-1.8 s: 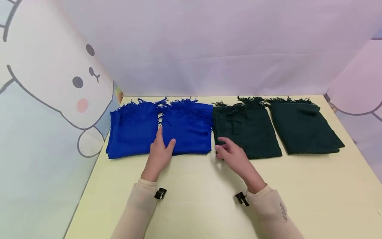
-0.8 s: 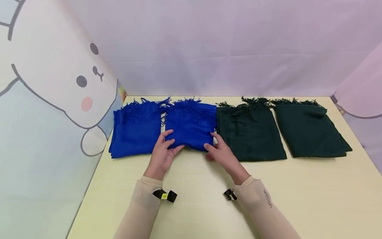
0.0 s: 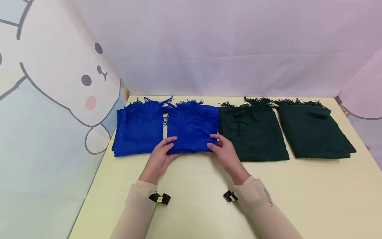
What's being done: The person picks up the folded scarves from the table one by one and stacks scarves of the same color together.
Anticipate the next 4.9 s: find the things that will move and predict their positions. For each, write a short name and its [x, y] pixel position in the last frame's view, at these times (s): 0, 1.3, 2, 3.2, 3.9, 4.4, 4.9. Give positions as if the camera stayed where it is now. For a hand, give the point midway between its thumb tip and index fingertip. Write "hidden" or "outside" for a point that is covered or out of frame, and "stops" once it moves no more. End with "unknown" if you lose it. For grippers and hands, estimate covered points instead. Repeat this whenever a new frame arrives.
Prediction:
folded blue fringed scarf: [193, 129] [175, 142] stops
folded blue fringed scarf: [140, 129] [140, 129] [137, 129] [141, 133] [141, 131] [144, 125] [167, 110]
left hand: [174, 141] [148, 150] [138, 151] [123, 148] [120, 141] [122, 126] [147, 108]
right hand: [209, 141] [195, 147] [156, 143] [152, 147] [154, 132] [167, 123] [188, 103]

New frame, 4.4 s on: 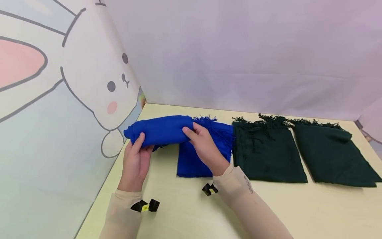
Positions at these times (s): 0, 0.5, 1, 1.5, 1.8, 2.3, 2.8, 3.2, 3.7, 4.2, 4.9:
folded blue fringed scarf: [161, 131] [185, 118] [202, 105] [202, 126] [203, 135] [203, 144] [203, 146] [204, 146] stops
left hand: [141, 130] [167, 115] [181, 101] [183, 120] [184, 134] [182, 155] [181, 167] [196, 173] [233, 174] [243, 165] [245, 169]
right hand: [184, 131] [206, 113] [224, 102] [222, 126] [223, 137] [221, 160] [221, 173] [225, 173] [274, 166] [312, 169] [299, 165]

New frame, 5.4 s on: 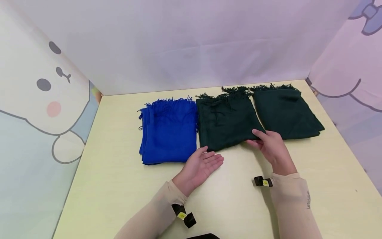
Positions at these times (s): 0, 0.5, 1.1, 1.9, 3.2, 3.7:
folded dark green fringed scarf: [228, 121] [228, 120] [229, 122] [231, 128] stops
left hand: [211, 151] [206, 141] [208, 142] [209, 148] [239, 137] [265, 132]
right hand: [255, 130] [258, 128] [262, 138] [264, 145] [314, 137] [322, 130]

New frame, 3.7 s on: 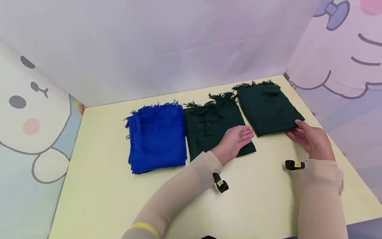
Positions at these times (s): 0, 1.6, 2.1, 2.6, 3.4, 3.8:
folded dark green fringed scarf: [269, 109] [269, 109] [275, 112] [284, 112] [273, 104] [262, 99]
left hand: [250, 128] [262, 123] [264, 116] [266, 107] [254, 97] [243, 92]
right hand: [301, 122] [293, 119] [296, 116] [303, 108] [292, 97] [281, 92]

